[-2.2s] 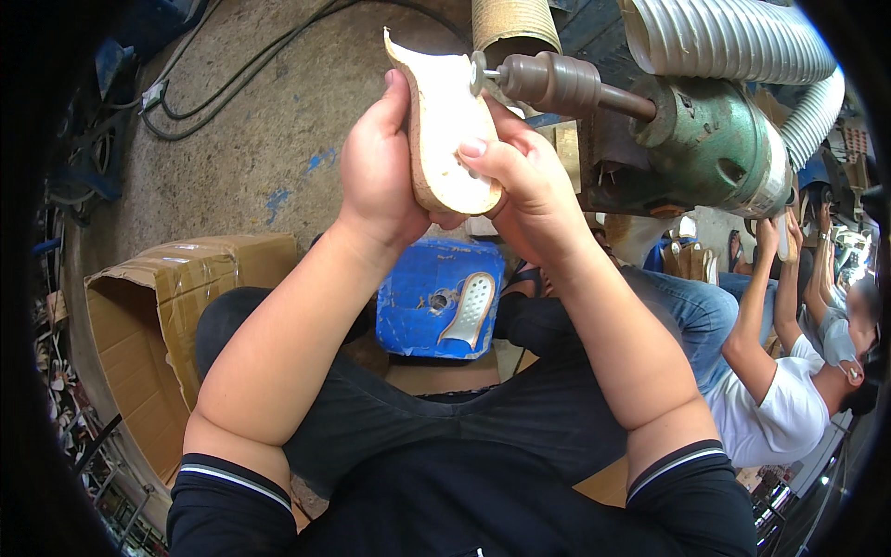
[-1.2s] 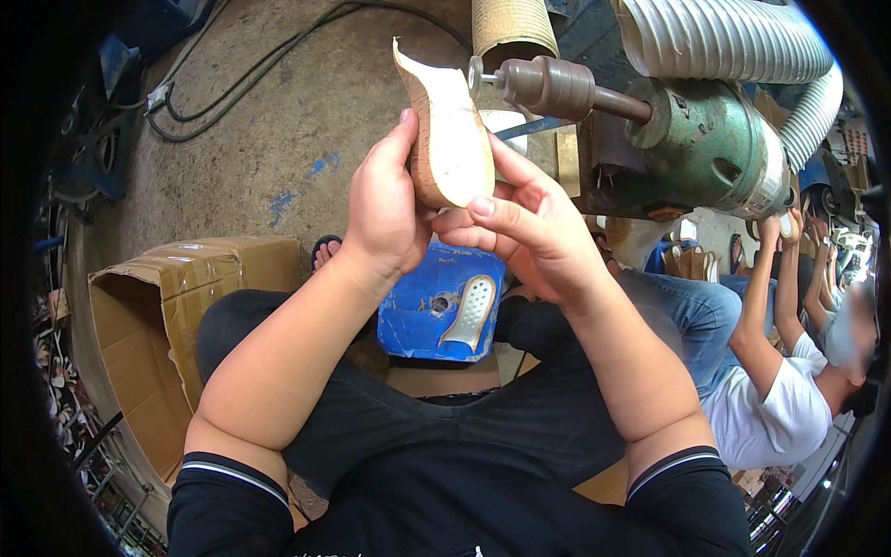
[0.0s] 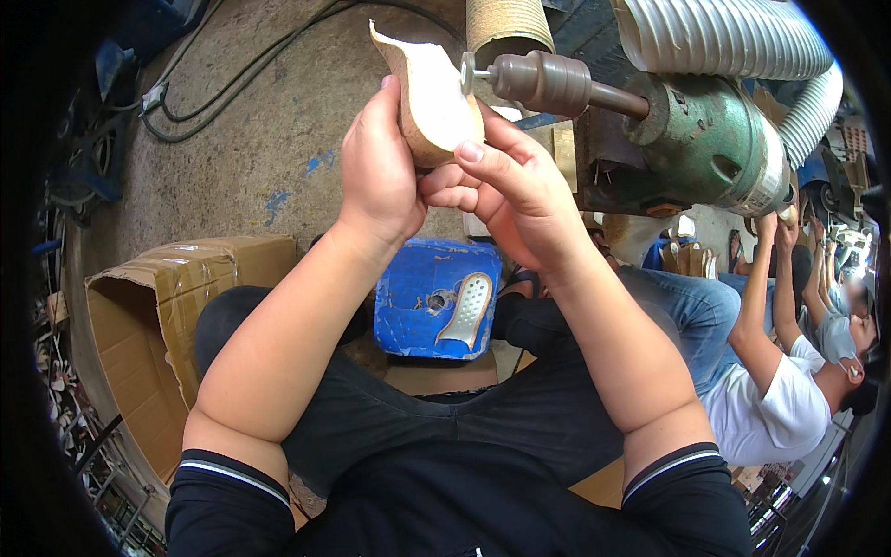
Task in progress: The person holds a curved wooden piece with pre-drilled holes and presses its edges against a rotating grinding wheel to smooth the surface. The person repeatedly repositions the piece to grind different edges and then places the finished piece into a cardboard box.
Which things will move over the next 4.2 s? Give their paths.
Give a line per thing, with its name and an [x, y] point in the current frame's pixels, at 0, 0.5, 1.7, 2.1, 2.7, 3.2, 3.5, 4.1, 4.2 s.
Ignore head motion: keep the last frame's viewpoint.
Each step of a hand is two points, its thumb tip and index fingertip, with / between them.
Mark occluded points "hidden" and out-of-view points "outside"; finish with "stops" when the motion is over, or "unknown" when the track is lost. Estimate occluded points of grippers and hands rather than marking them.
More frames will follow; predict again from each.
curved wooden shoe wedge piece: [434, 97] [428, 79] [431, 85] [430, 70] [428, 60] [422, 52] [417, 46] [414, 40] [413, 39]
left hand: [390, 82]/[444, 84] [384, 64]/[436, 62] [377, 42]/[433, 58] [378, 27]/[428, 41] [376, 19]/[426, 34] [359, 12]/[414, 28] [351, 12]/[409, 22] [362, 21]/[401, 25] [364, 25]/[396, 25]
right hand: [462, 147]/[438, 106] [465, 123]/[440, 93] [468, 156]/[449, 118] [467, 141]/[446, 109] [459, 134]/[443, 101] [455, 124]/[440, 99] [456, 110]/[433, 90] [461, 106]/[432, 84] [464, 105]/[433, 83]

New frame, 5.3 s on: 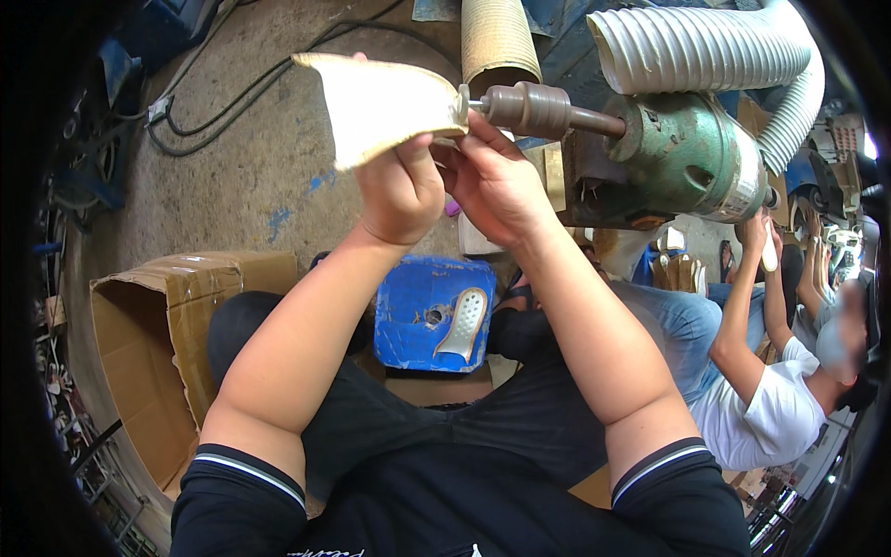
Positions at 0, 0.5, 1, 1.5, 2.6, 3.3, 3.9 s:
curved wooden shoe wedge piece: [386, 106] [383, 162] [378, 167] [374, 150] [370, 135] [398, 154] [426, 194]
left hand: [419, 128]/[417, 86] [443, 184]/[438, 147] [446, 168]/[442, 143] [449, 151]/[448, 128] [446, 145]/[446, 123] [451, 162]/[437, 111] [437, 184]/[410, 144]
right hand: [466, 127]/[441, 110] [455, 162]/[429, 132] [456, 155]/[431, 129] [461, 149]/[439, 126] [459, 138]/[436, 117] [463, 133]/[434, 116] [453, 169]/[432, 161]

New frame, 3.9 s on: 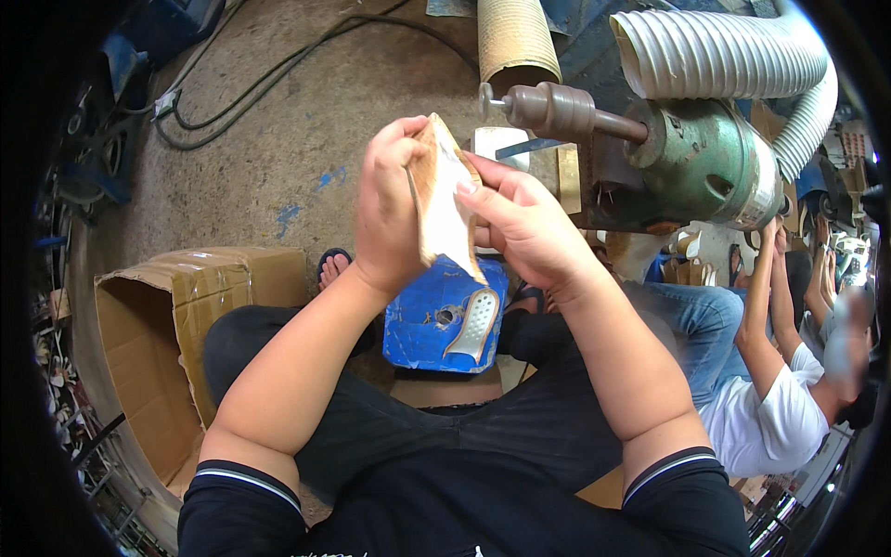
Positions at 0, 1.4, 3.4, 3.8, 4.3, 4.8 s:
curved wooden shoe wedge piece: [443, 195] [453, 197] [451, 150] [455, 170] [455, 181] [449, 163]
left hand: [454, 185]/[427, 144] [413, 117]/[473, 143] [408, 86]/[452, 97] [412, 120]/[462, 119] [413, 122]/[469, 123] [407, 104]/[466, 112]
right hand: [471, 170]/[448, 161] [474, 224]/[467, 156] [466, 174]/[457, 142] [473, 203]/[464, 161] [472, 214]/[469, 157] [466, 202]/[463, 148]

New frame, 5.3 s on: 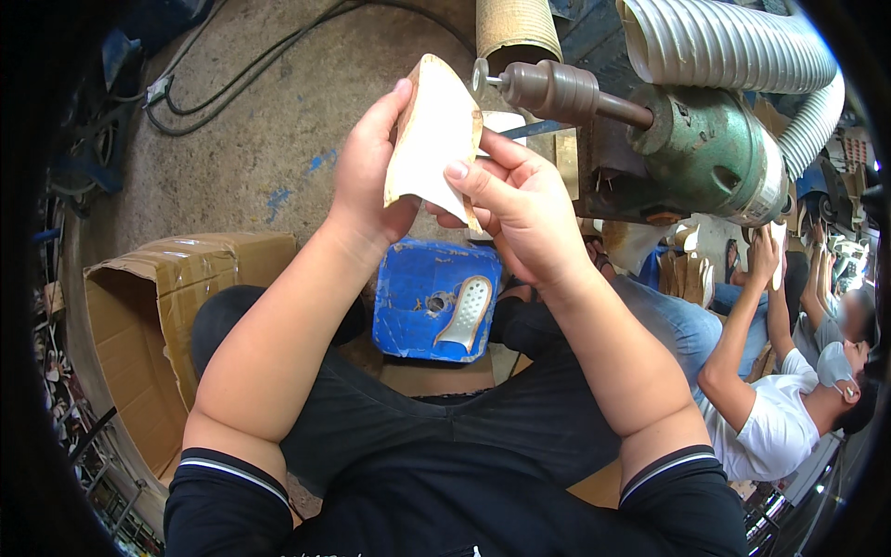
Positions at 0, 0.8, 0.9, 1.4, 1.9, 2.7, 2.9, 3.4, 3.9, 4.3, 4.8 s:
curved wooden shoe wedge piece: [436, 136] [445, 127] [444, 124] [444, 106] [443, 86] [443, 111] [435, 105] [448, 87] [443, 82] [439, 71] [437, 61]
left hand: [399, 85]/[451, 93] [394, 75]/[447, 88] [392, 71]/[446, 85] [398, 50]/[447, 66] [399, 36]/[440, 49] [396, 68]/[446, 71] [385, 61]/[434, 58] [396, 42]/[441, 40] [392, 42]/[439, 40] [387, 33]/[433, 32] [386, 30]/[430, 27]
right hand: [453, 172]/[446, 133] [475, 181]/[467, 130] [475, 178]/[466, 126] [476, 155]/[466, 115] [480, 132]/[469, 104] [481, 163]/[463, 146] [487, 173]/[471, 147] [517, 148]/[486, 124] [514, 141]/[482, 122] [507, 130]/[475, 110] [506, 118]/[473, 99]

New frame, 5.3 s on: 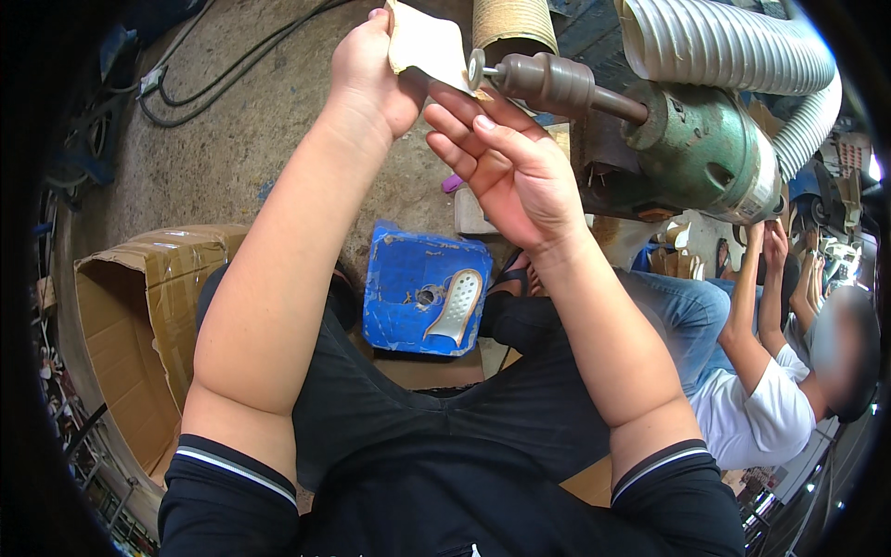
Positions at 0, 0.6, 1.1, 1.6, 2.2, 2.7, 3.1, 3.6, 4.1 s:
curved wooden shoe wedge piece: [427, 49] [425, 50] [434, 61] [439, 64] [442, 50] [440, 47] [440, 47] [438, 50] [447, 71]
left hand: [380, 16]/[425, 16] [376, 18]/[421, 15] [392, 22]/[437, 21] [412, 18]/[455, 27] [413, 11]/[450, 15] outside/[427, 11] [413, 9]/[437, 15] [422, 11]/[443, 15] [418, 29]/[454, 35]
right hand: [487, 116]/[472, 82] [481, 119]/[469, 82] [490, 140]/[467, 93] [493, 156]/[464, 106] [493, 135]/[468, 90] [493, 127]/[475, 79] [493, 128]/[480, 78] [491, 124]/[477, 80] [503, 155]/[471, 106]

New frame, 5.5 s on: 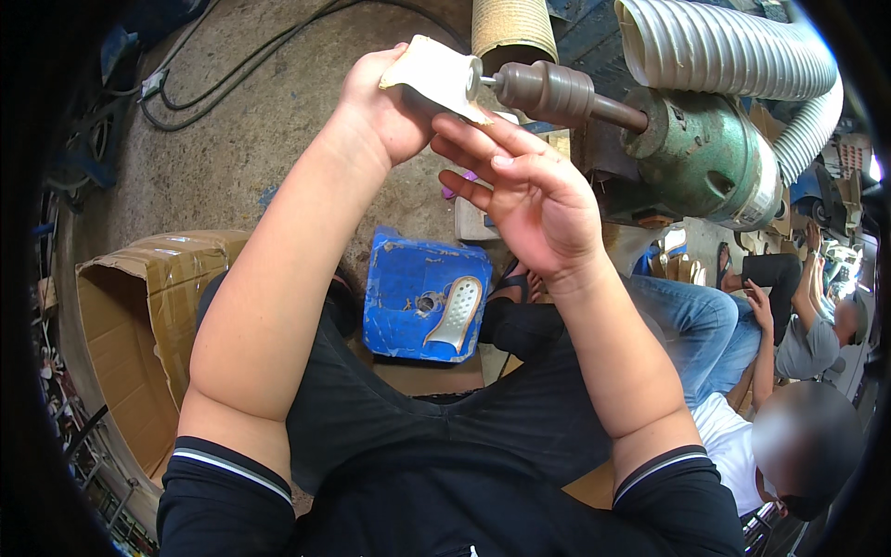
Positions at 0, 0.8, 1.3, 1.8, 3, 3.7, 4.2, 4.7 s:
curved wooden shoe wedge piece: [433, 78] [433, 88] [428, 179] [428, 240] [427, 297] [412, 154] [432, 91] [435, 78]
left hand: [410, 43]/[451, 43] [416, 58]/[459, 56] [382, 132]/[435, 119] [378, 170]/[434, 163] [459, 220]/[486, 245] [379, 135]/[430, 136] [389, 67]/[445, 80] [393, 53]/[443, 59]
right hand: [506, 160]/[463, 108] [493, 159]/[461, 122] [466, 194]/[445, 203] [452, 303]/[447, 281] [488, 229]/[484, 217] [462, 189]/[455, 200] [470, 144]/[453, 141] [471, 125]/[456, 127]

